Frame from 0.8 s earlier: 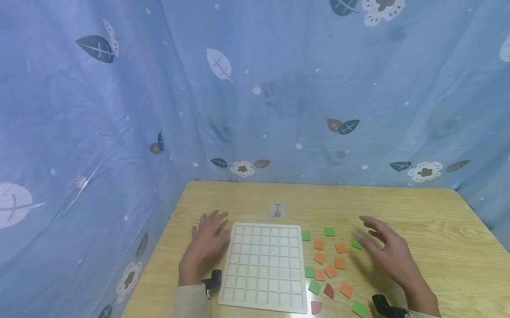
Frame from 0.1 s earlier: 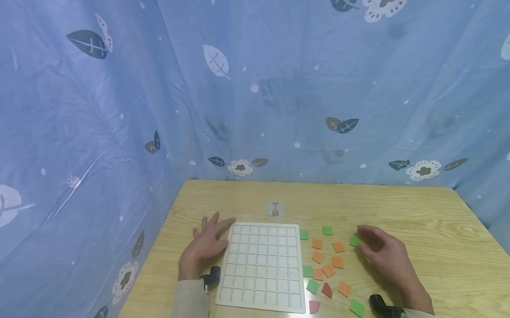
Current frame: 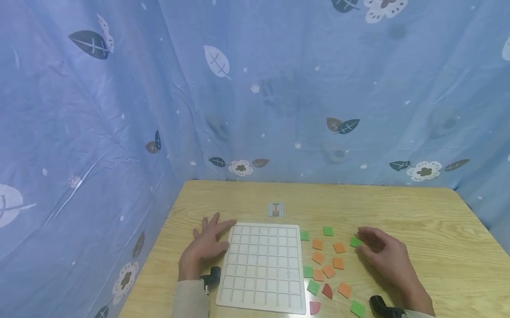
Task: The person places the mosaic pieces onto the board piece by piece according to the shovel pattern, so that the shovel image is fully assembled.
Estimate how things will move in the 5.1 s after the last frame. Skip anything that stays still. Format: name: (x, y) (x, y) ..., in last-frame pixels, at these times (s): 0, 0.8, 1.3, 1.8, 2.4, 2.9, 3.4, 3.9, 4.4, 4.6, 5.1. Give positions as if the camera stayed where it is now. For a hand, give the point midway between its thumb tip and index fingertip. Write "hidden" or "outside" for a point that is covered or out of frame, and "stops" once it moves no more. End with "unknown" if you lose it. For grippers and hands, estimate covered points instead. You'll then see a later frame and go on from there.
green square tile: (355, 242) (355, 241) (329, 214) (284, 208) (258, 220) (255, 229) stops
right hand: (360, 240) (360, 240) (334, 215) (288, 207) (260, 220) (256, 228) (255, 229) (261, 226) (297, 220) (313, 218) (336, 219)

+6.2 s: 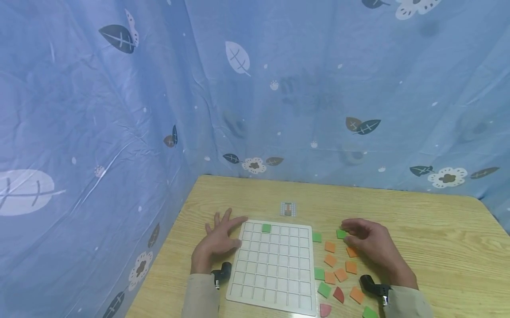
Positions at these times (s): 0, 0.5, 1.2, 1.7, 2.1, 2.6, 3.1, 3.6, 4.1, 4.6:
green square tile: (342, 234) (342, 233) (345, 226) (324, 218) (306, 218) (285, 222) (277, 225) (275, 228) stops
right hand: (345, 233) (345, 233) (352, 224) (330, 218) (311, 218) (289, 221) (280, 225) (277, 227) (278, 227) (297, 231)

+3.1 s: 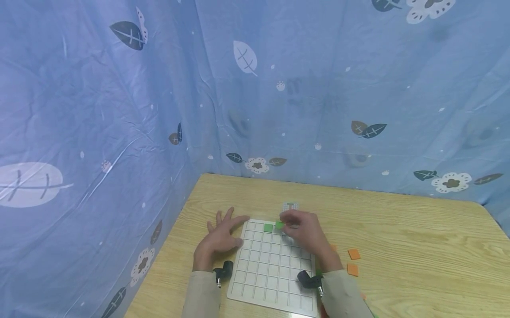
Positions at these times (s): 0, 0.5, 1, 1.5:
right hand: (282, 225) (279, 228) (280, 228) (299, 232)

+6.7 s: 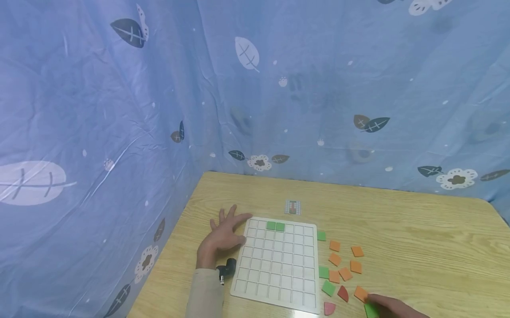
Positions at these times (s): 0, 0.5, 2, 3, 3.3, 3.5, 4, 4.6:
green square tile: (371, 310) hidden (308, 224) (292, 226) (290, 228) stops

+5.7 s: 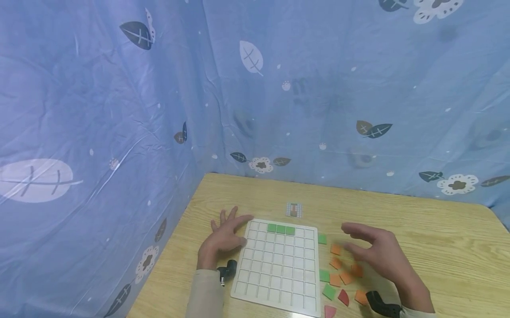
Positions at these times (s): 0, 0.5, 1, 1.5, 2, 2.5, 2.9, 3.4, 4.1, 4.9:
orange square tile: (358, 255) (358, 255) (358, 255) (358, 255) (359, 255) (356, 253) (357, 255) (360, 249) (349, 237) (316, 225)
right hand: (344, 236) (364, 246) (362, 254) (360, 255) (361, 256) (360, 257) (359, 258) (364, 252) (353, 238) (320, 226)

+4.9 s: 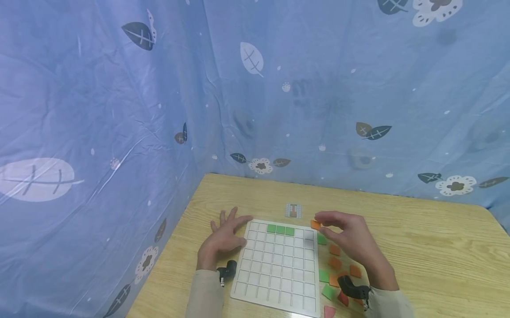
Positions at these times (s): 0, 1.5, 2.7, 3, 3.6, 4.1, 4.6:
orange square tile: (316, 225) (282, 236) (279, 238) stops
right hand: (319, 226) (282, 237) (280, 239) (284, 238) (320, 242) (353, 254) (364, 267)

